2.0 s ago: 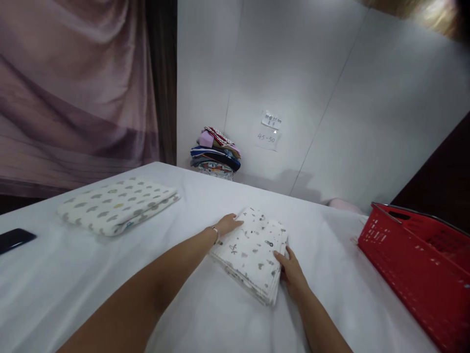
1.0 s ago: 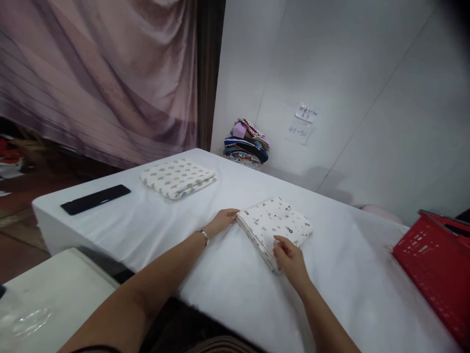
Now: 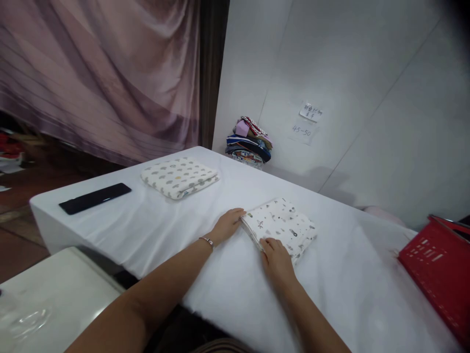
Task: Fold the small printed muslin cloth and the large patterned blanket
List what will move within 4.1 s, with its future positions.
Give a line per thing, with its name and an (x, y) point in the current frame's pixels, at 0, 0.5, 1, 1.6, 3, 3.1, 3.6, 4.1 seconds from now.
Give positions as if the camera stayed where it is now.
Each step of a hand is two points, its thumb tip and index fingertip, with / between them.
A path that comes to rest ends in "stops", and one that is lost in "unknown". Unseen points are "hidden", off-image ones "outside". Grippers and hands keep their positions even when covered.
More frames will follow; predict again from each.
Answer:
left hand: (240, 221)/(248, 215) (242, 221)/(249, 221) (243, 227)/(253, 221) (253, 231)/(258, 229) (254, 234)/(261, 237) (258, 237)/(264, 237) (266, 258)/(275, 251) (265, 262)/(276, 252)
right hand: (265, 251)/(258, 240) (271, 261)/(262, 246) (274, 267)/(267, 251) (273, 255)/(269, 253) (273, 262)/(267, 256) (272, 264)/(267, 258) (282, 242)/(279, 233) (262, 222)/(265, 210)

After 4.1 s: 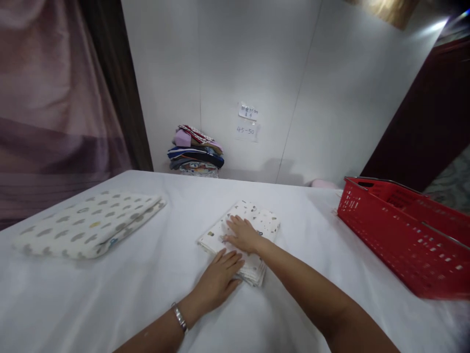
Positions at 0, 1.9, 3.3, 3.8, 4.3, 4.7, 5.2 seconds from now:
small white printed muslin cloth: (239, 236) (247, 245) (264, 272) (253, 265) stops
left hand: (238, 282)/(247, 264) (217, 272)/(234, 266) (229, 259)/(221, 246) (225, 232)/(220, 221) (199, 267)/(200, 265) (220, 261)/(232, 271) (233, 266)/(231, 267)
right hand: (225, 239)/(226, 224) (273, 231)/(282, 227) (277, 244)/(274, 226) (263, 240)/(265, 238) (261, 231)/(265, 236) (264, 225)/(264, 241) (261, 227)/(268, 236)

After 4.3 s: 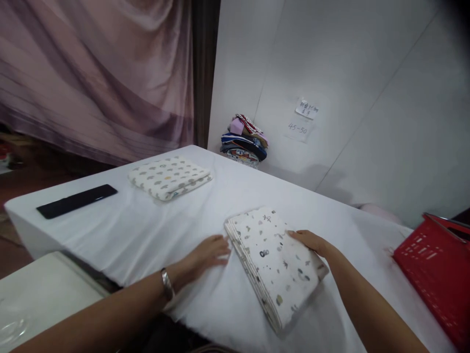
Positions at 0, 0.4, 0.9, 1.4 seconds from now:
small white printed muslin cloth: (275, 261) (276, 261) (277, 260) (262, 261)
left hand: (229, 237)/(228, 236) (247, 240)/(253, 254) (256, 250)/(252, 250) (262, 247)/(258, 250)
right hand: (289, 231)/(291, 238) (294, 227)/(288, 242) (290, 227)/(295, 239) (266, 255)/(274, 253)

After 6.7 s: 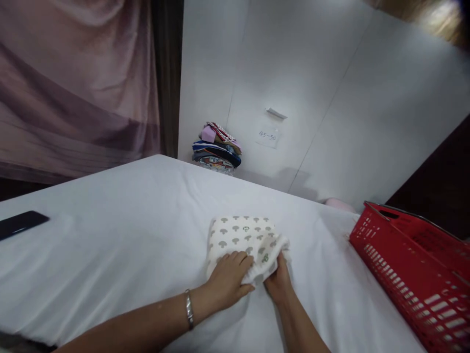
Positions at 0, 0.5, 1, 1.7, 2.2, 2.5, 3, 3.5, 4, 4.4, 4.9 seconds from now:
large cream blanket with gray pattern: (244, 245) (236, 220) (239, 244) (244, 260) (241, 258) (235, 257) (241, 262) (242, 265) (246, 264) (244, 263) (278, 155)
left hand: (253, 288)/(257, 265) (192, 195)/(195, 194) (190, 246)/(188, 258) (221, 221)/(223, 219) (208, 243)/(213, 248) (186, 277)/(200, 269) (193, 253)/(196, 249) (205, 231)/(200, 213) (175, 265)/(188, 251) (191, 242)/(193, 242) (233, 129)/(236, 122)
right hand: (277, 247)/(261, 243) (288, 246)/(281, 238) (299, 252)/(296, 244) (285, 244)/(283, 235) (287, 247)/(283, 244) (304, 290)/(295, 288) (306, 298)/(300, 284) (293, 267)/(288, 250) (318, 317)/(300, 296) (321, 297)/(301, 291) (341, 166)/(330, 157)

